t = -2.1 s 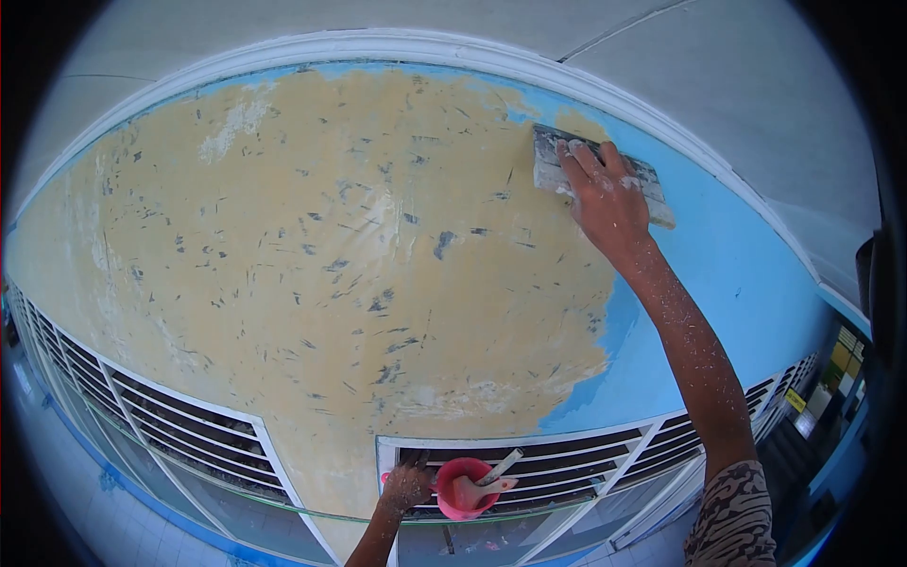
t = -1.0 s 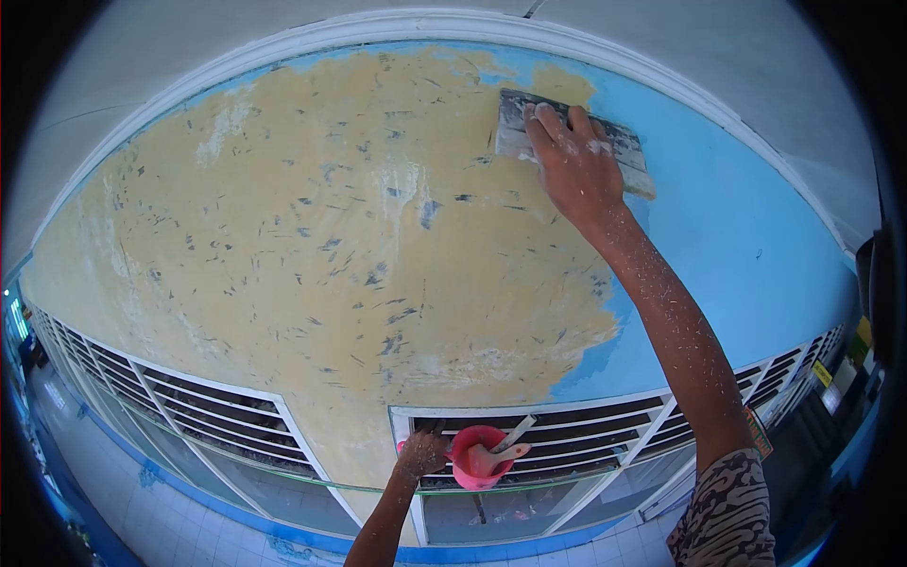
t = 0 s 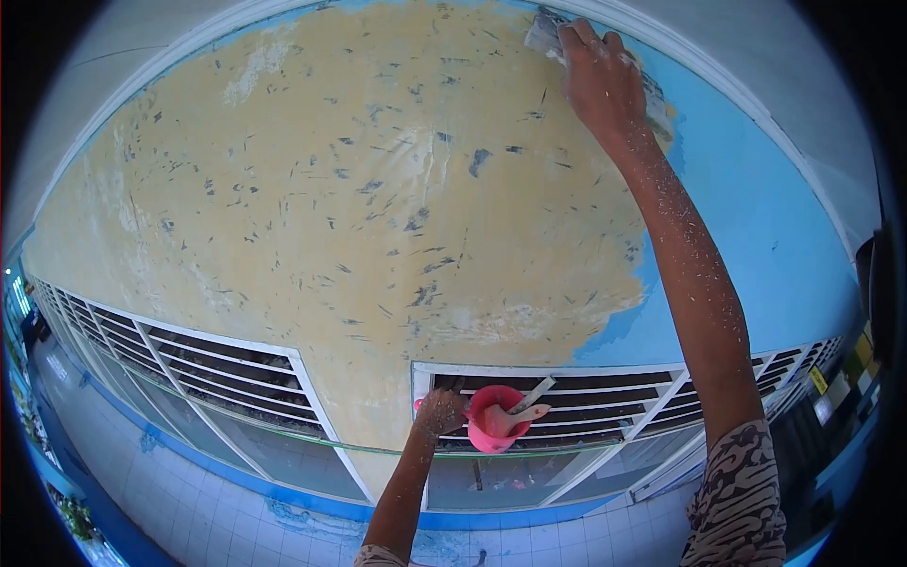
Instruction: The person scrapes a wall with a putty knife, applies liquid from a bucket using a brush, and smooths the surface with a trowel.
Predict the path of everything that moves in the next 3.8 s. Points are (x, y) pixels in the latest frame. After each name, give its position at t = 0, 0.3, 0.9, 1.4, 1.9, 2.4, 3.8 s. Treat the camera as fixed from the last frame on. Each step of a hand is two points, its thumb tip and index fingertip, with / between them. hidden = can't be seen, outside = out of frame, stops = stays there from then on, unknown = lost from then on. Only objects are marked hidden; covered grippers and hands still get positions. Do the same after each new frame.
wide metal scraper blade: (601, 71) (598, 76) (604, 86) (654, 98) (636, 83) (633, 90) (636, 99)
right hand: (580, 72)/(567, 40) (572, 79)/(560, 49) (577, 83)/(567, 57) (588, 70)/(585, 45) (613, 82)/(596, 48) (611, 85)/(603, 57) (620, 94)/(599, 59)

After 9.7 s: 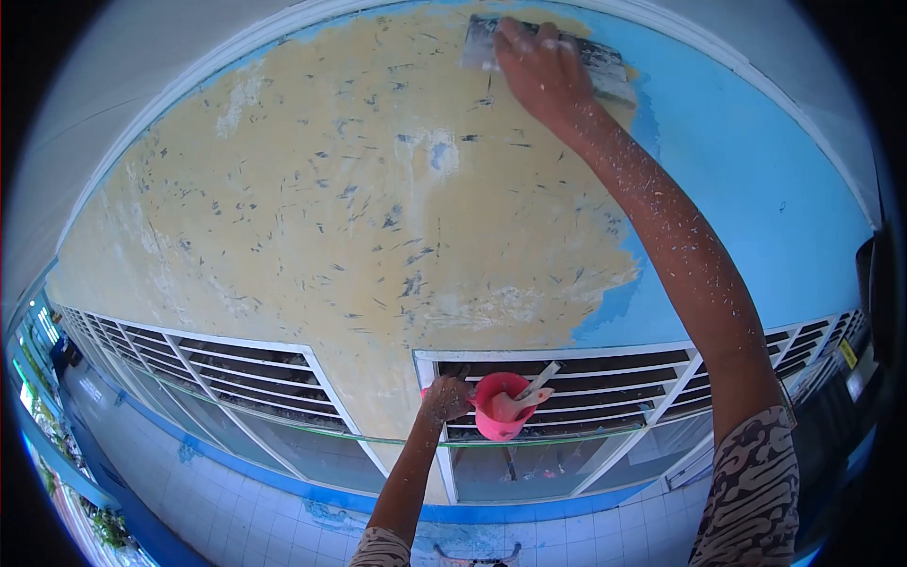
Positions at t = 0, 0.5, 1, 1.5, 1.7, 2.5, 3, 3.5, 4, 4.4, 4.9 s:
wide metal scraper blade: (550, 58) (554, 68) (559, 57) (577, 61) (613, 81) (591, 563) outside outside outside outside (621, 436)
right hand: (512, 51)/(505, 35) (526, 63)/(515, 42) (534, 48)/(525, 26) (561, 62)/(546, 33) (594, 87)/(580, 60) (596, 551)/(606, 553) outside (573, 553)/(579, 557) (578, 562)/(588, 566) outside (645, 428)/(648, 421)

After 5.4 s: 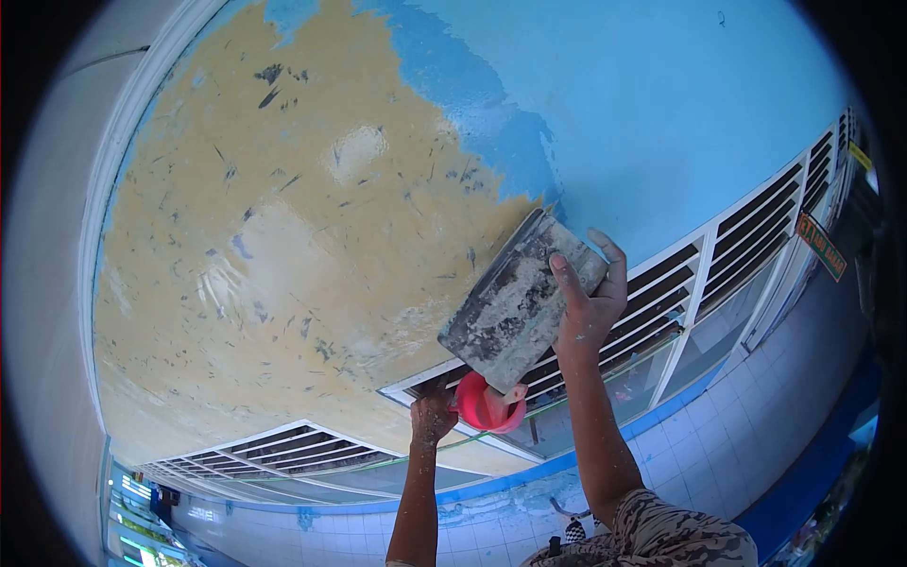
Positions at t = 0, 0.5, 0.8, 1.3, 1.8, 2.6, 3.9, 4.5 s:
wide metal scraper blade: (522, 301) (495, 274) (489, 270) (489, 266) (494, 266) (500, 258) (472, 236) (460, 226)
right hand: (559, 256)/(591, 237) (538, 238)/(558, 229) (537, 230)/(556, 221) (542, 225)/(559, 216) (544, 221)/(562, 211) (548, 210)/(563, 204) (525, 176)/(542, 166) (510, 162)/(530, 148)

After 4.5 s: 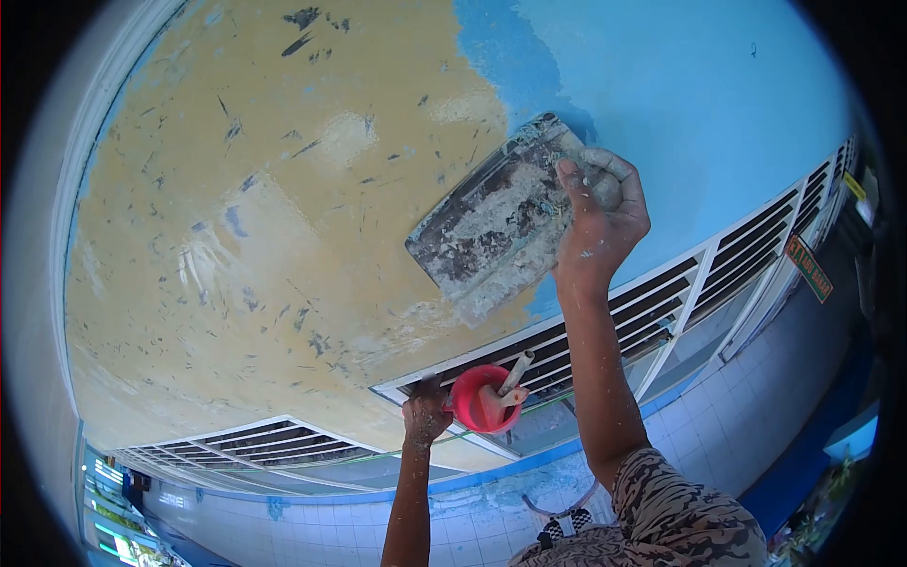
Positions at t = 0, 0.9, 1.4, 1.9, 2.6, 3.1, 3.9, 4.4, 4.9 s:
wide metal scraper blade: (499, 218) (497, 231) (485, 203) (490, 211) (485, 172) (494, 191) (479, 131) (501, 173) (474, 151)
right hand: (562, 157)/(583, 146) (559, 166)/(575, 156) (553, 155)/(575, 142) (553, 145)/(574, 131) (561, 116)/(580, 100) (556, 116)/(575, 100) (556, 72)/(571, 59) (565, 90)/(579, 78) (541, 81)/(565, 66)

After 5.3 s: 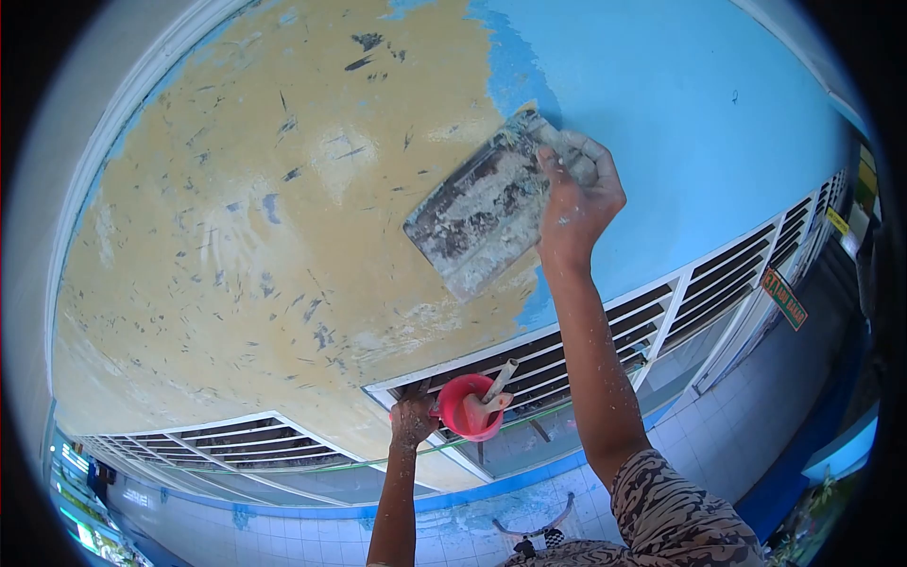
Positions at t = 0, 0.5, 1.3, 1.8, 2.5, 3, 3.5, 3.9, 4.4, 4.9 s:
wide metal scraper blade: (489, 203) (478, 178) (488, 220) (482, 182) (513, 204) (521, 234) (525, 222) (530, 243) (530, 256) (523, 228)
right hand: (542, 140)/(557, 127) (540, 127)/(556, 115) (540, 161)/(560, 146) (549, 135)/(569, 122) (571, 162)/(590, 149) (576, 179)/(594, 167) (582, 179)/(600, 167) (584, 203)/(601, 190) (583, 207)/(600, 194) (583, 192)/(600, 180)

